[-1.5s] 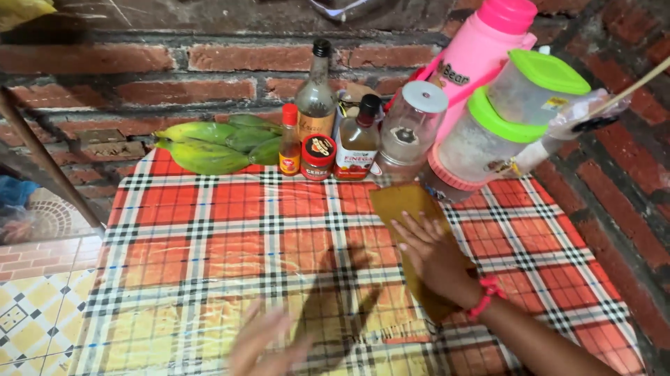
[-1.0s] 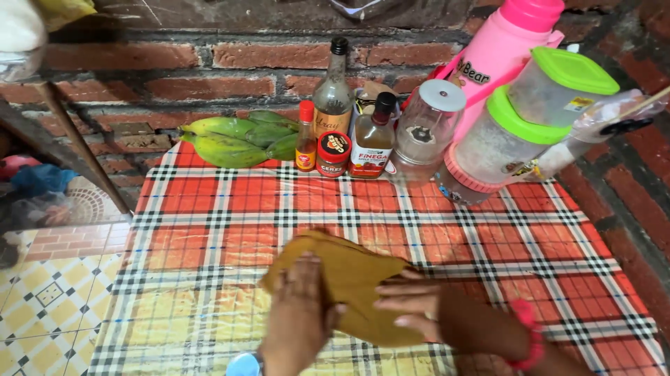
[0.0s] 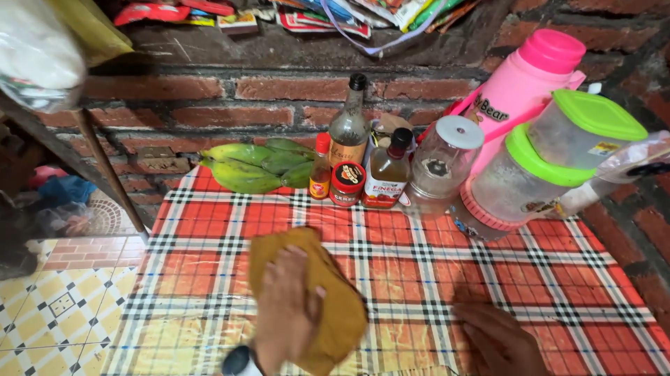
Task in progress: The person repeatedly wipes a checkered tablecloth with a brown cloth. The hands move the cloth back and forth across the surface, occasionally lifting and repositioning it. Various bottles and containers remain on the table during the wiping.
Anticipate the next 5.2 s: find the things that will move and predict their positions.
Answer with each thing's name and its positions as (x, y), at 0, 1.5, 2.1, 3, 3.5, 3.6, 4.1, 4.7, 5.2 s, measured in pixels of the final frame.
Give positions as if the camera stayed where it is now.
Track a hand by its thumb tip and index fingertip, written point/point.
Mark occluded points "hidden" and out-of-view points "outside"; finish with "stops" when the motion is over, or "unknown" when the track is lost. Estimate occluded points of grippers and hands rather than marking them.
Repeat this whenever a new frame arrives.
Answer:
brown cloth: (309, 298) (304, 238) (282, 295) (361, 293) (329, 269) (289, 260) (212, 231) (385, 268) (431, 268)
left hand: (320, 284)/(299, 247) (331, 224)/(306, 197) (305, 300)/(273, 260) (396, 320)/(379, 268) (359, 258)/(325, 224) (320, 244)/(283, 216) (254, 218)/(216, 200) (427, 284)/(399, 234) (471, 278)/(448, 231)
right hand: (472, 330)/(453, 314) (468, 331)/(450, 316) (464, 335)/(446, 319) (457, 338)/(441, 321) (462, 336)/(445, 316) (463, 338)/(446, 319) (460, 340)/(443, 326) (457, 340)/(441, 324) (461, 336)/(448, 316)

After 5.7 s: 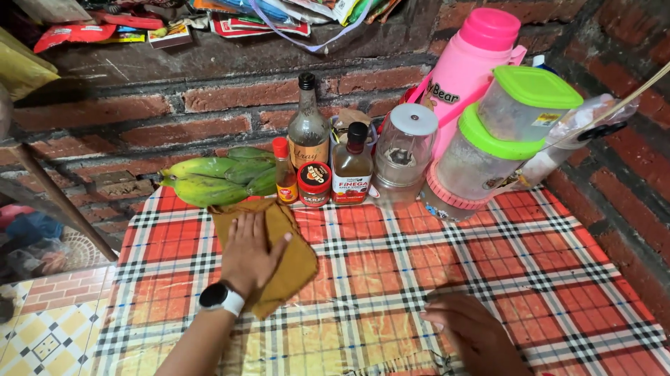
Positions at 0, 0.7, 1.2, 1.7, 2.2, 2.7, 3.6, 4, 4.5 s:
brown cloth: (264, 254) (280, 248) (386, 259) (366, 301) (267, 308) (365, 268) (386, 259) (420, 257) (386, 300)
left hand: (292, 232)/(263, 209) (308, 232)/(284, 211) (418, 257)/(397, 222) (398, 329)/(380, 279) (297, 304)/(270, 263) (398, 264)/(375, 225) (416, 250)/(390, 213) (451, 246)/(425, 212) (422, 328)/(404, 274)
right hand: (442, 324)/(425, 315) (440, 327)/(422, 315) (438, 326)/(423, 312) (436, 325)/(420, 314) (434, 324)/(417, 315) (436, 328)/(418, 316) (448, 321)/(424, 317) (451, 328)/(422, 316) (429, 338)/(420, 315)

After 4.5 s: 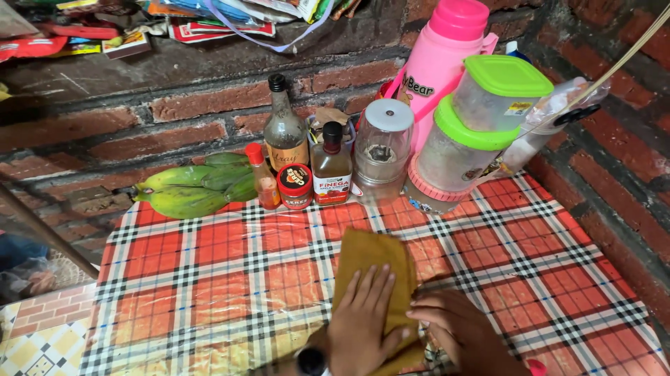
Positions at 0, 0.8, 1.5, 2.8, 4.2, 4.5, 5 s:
brown cloth: (377, 301) (295, 332) (346, 274) (170, 258) (330, 252) (373, 248) (328, 253)
left hand: (414, 326)/(394, 273) (335, 345)/(294, 297) (238, 336)/(210, 299) (188, 352)/(173, 316) (191, 350)/(165, 327) stops
right hand: (421, 336)/(411, 314) (321, 312)/(297, 287) (316, 268)/(308, 236) (131, 251)/(112, 235) (294, 252)/(286, 226) (334, 238)/(329, 213) (289, 247)/(280, 223)

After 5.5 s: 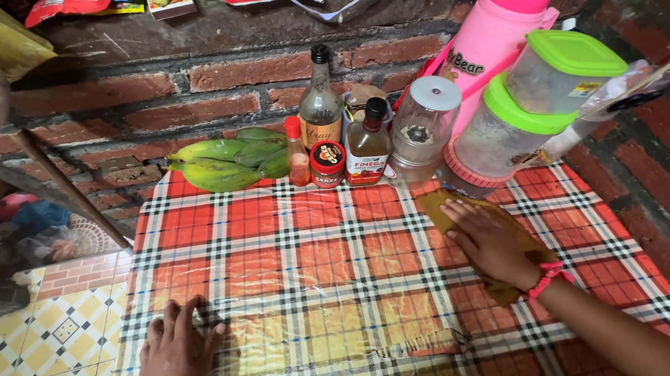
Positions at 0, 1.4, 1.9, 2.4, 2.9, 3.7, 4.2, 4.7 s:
brown cloth: (487, 243) (358, 233) (398, 232) (308, 227) (311, 250) (374, 254) (382, 230) (495, 262)
left hand: (226, 320)/(199, 300) (236, 320)/(197, 301) (236, 326)/(197, 297) stops
right hand: (450, 234)/(442, 207) (316, 240)/(295, 225) (366, 234)/(352, 208) (256, 219)/(252, 194) (271, 269)/(259, 241) (331, 260)/(318, 237) (336, 218)/(325, 199) (460, 256)/(451, 226)

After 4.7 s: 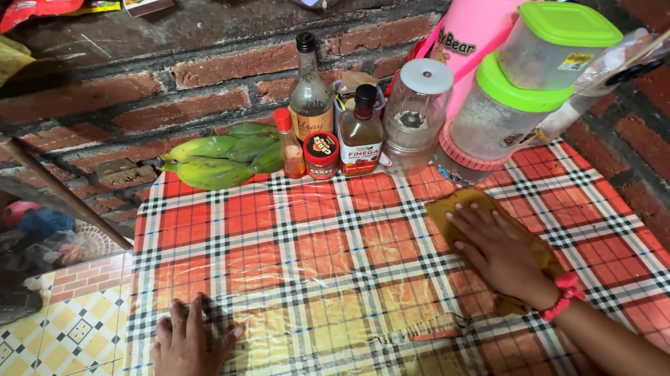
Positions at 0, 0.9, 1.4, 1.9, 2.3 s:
brown cloth: (494, 249) (302, 219) (405, 226) (392, 286) (295, 243)
right hand: (459, 244)/(449, 214) (251, 206)/(249, 182) (372, 228)/(361, 199) (351, 317)/(327, 286) (248, 260)/(232, 237)

